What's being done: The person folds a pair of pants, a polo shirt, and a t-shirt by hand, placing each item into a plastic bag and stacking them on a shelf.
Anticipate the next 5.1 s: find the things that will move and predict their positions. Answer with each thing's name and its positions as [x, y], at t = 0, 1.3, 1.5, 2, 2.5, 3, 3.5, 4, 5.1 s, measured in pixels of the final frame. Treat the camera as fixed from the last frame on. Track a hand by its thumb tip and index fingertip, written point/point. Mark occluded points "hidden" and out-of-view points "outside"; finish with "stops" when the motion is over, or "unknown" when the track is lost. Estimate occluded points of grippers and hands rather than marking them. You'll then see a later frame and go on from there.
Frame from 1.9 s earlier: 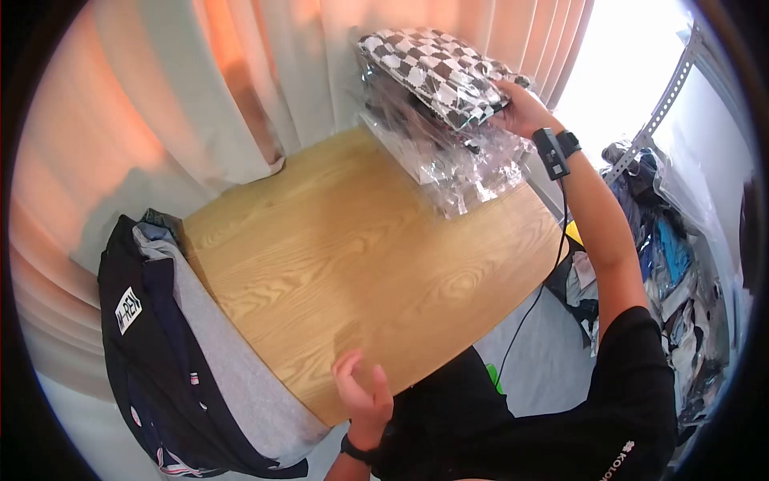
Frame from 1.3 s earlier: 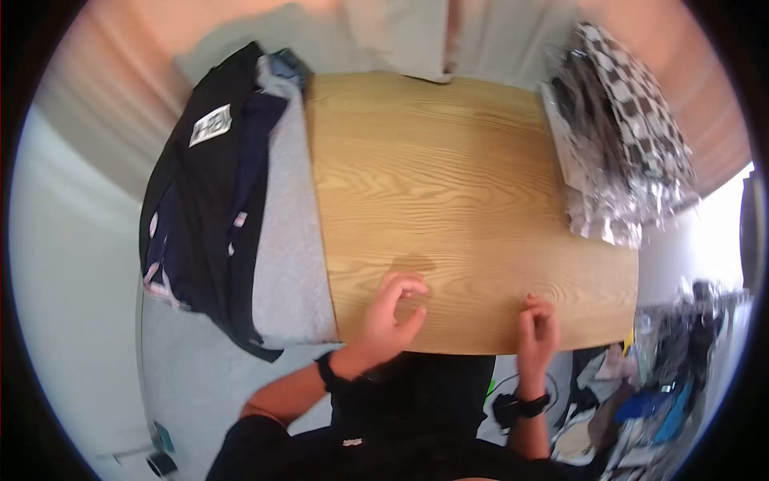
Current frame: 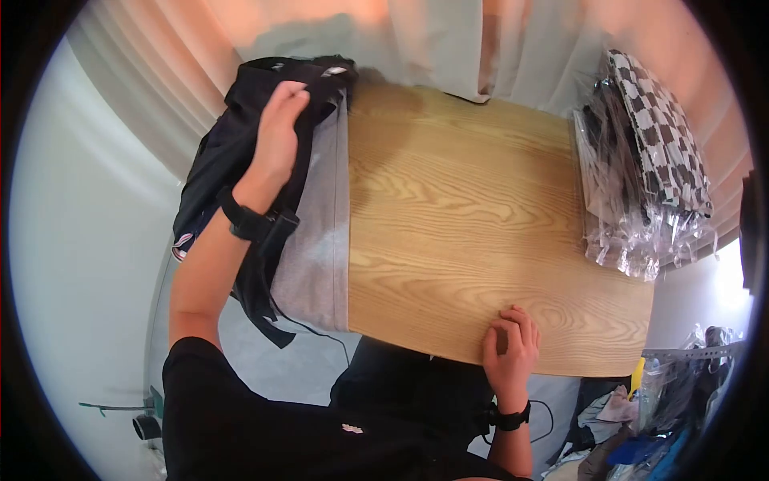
black pants: [240, 150] [349, 261] [348, 256] [404, 217] [425, 285] [464, 266] [480, 281] [473, 282] [504, 304]
left hand: [305, 93]/[318, 93] [213, 218]/[217, 218] [201, 207]/[205, 209] [220, 169]/[215, 161] [221, 222]/[216, 219] [254, 162]/[253, 151] [299, 294]/[299, 291] [373, 349]/[375, 337] [534, 424]/[554, 405]
right hand: [500, 328]/[503, 324] [439, 204]/[438, 198] [439, 184]/[433, 179] [627, 152]/[621, 151] [673, 283]/[672, 276] [653, 286]/[661, 282] [652, 370]/[667, 372] [605, 392]/[604, 377] [636, 414]/[646, 392]

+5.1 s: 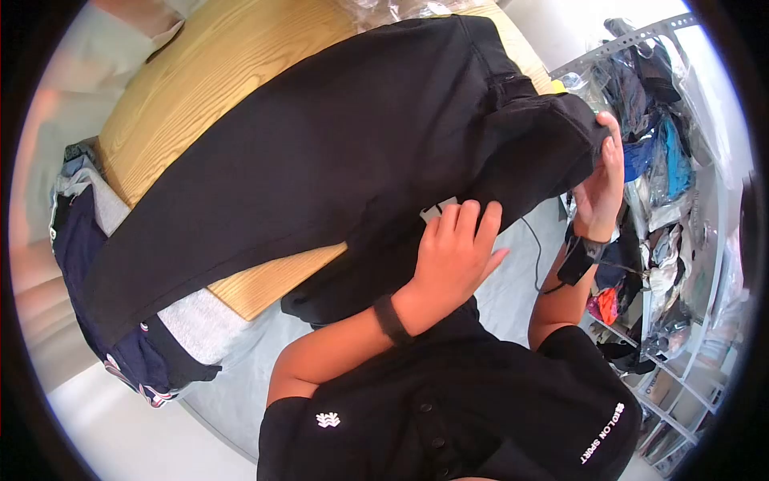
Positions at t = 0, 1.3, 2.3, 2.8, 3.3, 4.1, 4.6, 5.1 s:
black pants: [342, 156] [311, 177] [273, 168] [260, 187] [271, 187] [292, 180] [271, 187] [270, 200]
left hand: [498, 238]/[495, 206] [303, 330]/[295, 320] [87, 325]/[81, 322] [91, 329]/[95, 330] [87, 300]/[94, 302] [178, 313]/[158, 288] [161, 324]/[142, 311] [118, 332]/[122, 327]
right hand: [609, 144]/[598, 111] [617, 103]/[604, 84] [512, 23]/[512, 28] [526, 15]/[520, 14] [512, 20]/[508, 26] [520, 80]/[544, 60] [537, 83]/[559, 65] [563, 112]/[551, 100]

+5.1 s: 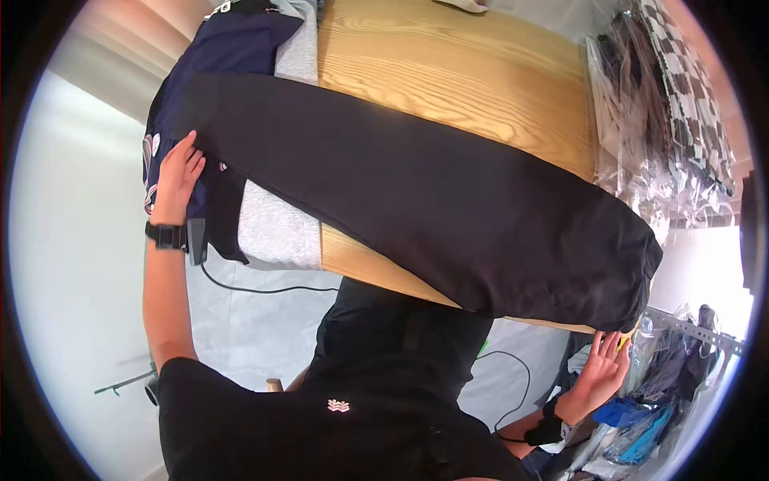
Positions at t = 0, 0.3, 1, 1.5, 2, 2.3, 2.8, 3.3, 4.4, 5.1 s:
black pants: [427, 204] [424, 199] [421, 194] [416, 195] [414, 196] [432, 202] [494, 218] [499, 227] [431, 182] [416, 194]
left hand: [196, 130]/[201, 130] [194, 125]/[198, 125] [197, 114]/[212, 108] [181, 120]/[183, 122] [183, 116]/[195, 107] [170, 102]/[190, 91] [401, 223]/[447, 190] [425, 232]/[449, 196] [303, 203]/[294, 166] [308, 206]/[303, 173]
right hand: [628, 348]/[628, 333] [631, 336]/[630, 323] [634, 316]/[632, 294] [636, 313]/[634, 294] [639, 315]/[638, 295] [631, 315]/[635, 292] [631, 317]/[636, 293] [632, 318]/[639, 292] [471, 266]/[471, 226] [510, 285]/[541, 247]

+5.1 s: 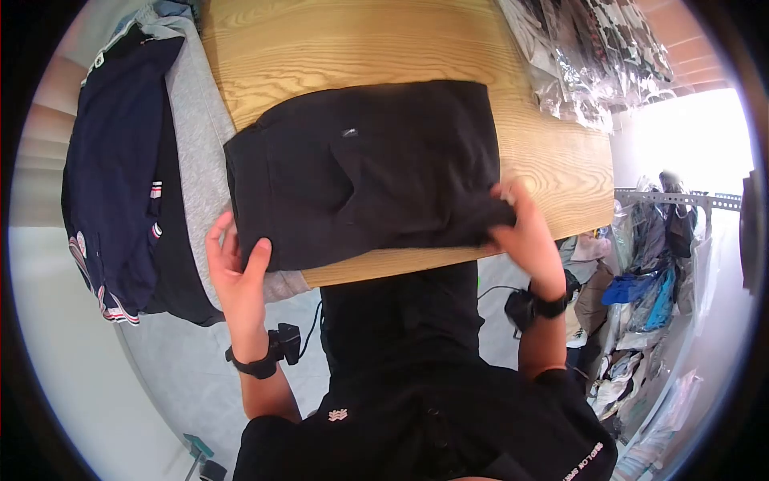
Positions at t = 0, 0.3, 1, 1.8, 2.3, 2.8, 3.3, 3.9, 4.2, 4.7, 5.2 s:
black pants: [367, 174] [435, 115] [435, 115] [435, 115] [435, 115] [435, 115] [435, 115] [435, 115] [435, 115] [433, 114] [429, 126]
clear plastic bag: hidden hidden hidden hidden [701, 290] [709, 306] [610, 286] [404, 92] stops
left hand: [266, 239]/[243, 206] [338, 299]/[340, 270] [395, 261]/[349, 208] [404, 233]/[381, 201] [405, 230]/[383, 199] [405, 227]/[387, 184] [426, 282]/[428, 272] [387, 193]/[387, 183] [394, 208]/[391, 191] [388, 258]/[383, 236] [388, 350]/[410, 314]
right hand: [495, 223]/[509, 177] [512, 186]/[549, 154] [555, 228]/[581, 192] [708, 260]/[714, 257] [709, 253]/[711, 257] [698, 335]/[704, 335] [587, 378]/[585, 381] [489, 217]/[492, 196] [484, 211]/[517, 172] [496, 213]/[526, 172] [531, 157]/[524, 135]

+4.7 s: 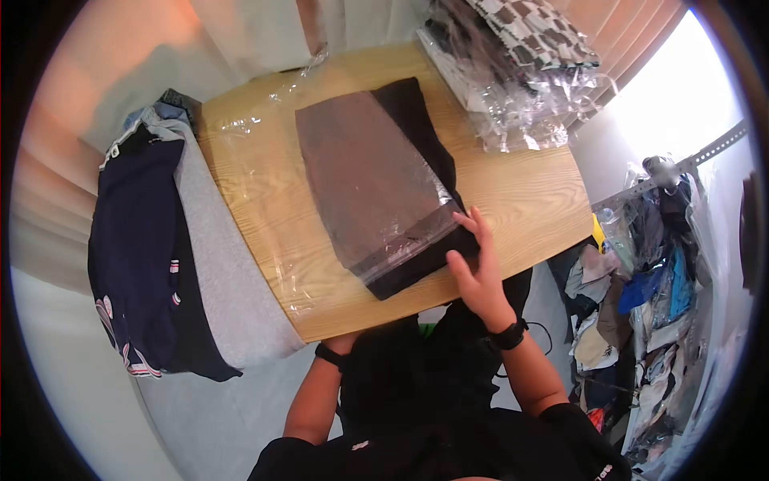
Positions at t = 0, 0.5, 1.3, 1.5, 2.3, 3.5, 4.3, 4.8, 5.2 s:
black pants: [384, 183] [381, 194] [379, 198] [380, 205] [445, 258] [411, 293] [408, 246] [390, 215] [382, 236]
clear plastic bag: [330, 180] [330, 180] [330, 180] [330, 180] [330, 180] [330, 180] [360, 170] [355, 161] [354, 174]
left hand: [381, 316]/[375, 298] [363, 382]/[377, 349] [346, 294]/[311, 265] [333, 276]/[313, 252] [458, 357]/[442, 291] [308, 204]/[307, 196] [380, 299]/[379, 265] [399, 298]/[382, 260] [404, 306]/[394, 270]
right hand: [454, 254]/[474, 211] [474, 196]/[465, 179] [441, 207]/[435, 184] [432, 213]/[428, 199] [456, 304]/[450, 262] [497, 369]/[471, 334] [432, 302]/[428, 266] [393, 242]/[398, 188] [438, 262]/[432, 244]

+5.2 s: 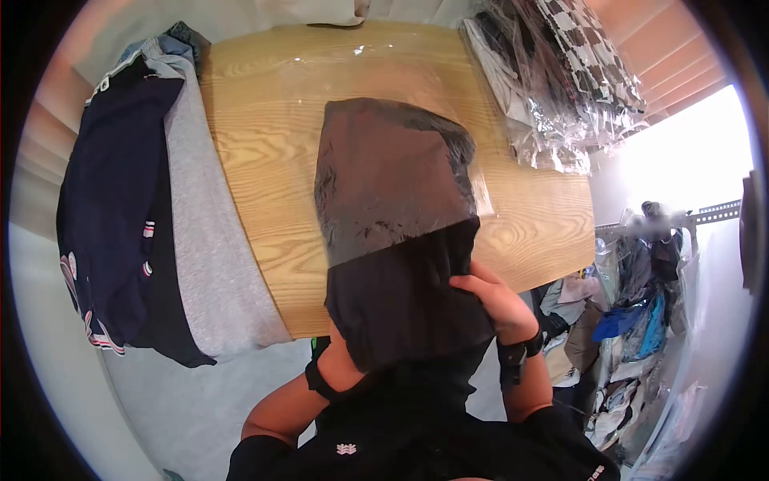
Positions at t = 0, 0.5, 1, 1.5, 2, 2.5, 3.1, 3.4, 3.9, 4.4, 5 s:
black pants: [399, 231] [390, 176] [382, 150] [389, 185] [458, 185] hidden [612, 21] [614, 26] [630, 6] stops
clear plastic bag: [384, 156] [385, 163] [380, 153] [391, 198] [484, 190] hidden [624, 27] [622, 31] [631, 10] stops
left hand: [409, 311]/[405, 271] [417, 302]/[411, 266] [408, 299]/[393, 269] [419, 334]/[427, 325] [430, 356]/[442, 354] [418, 302]/[419, 280] [416, 301]/[417, 285] stops
right hand: [456, 271]/[448, 248] [481, 219]/[460, 211] [478, 251]/[474, 226] [506, 289]/[455, 267] [514, 202]/[492, 189] unknown

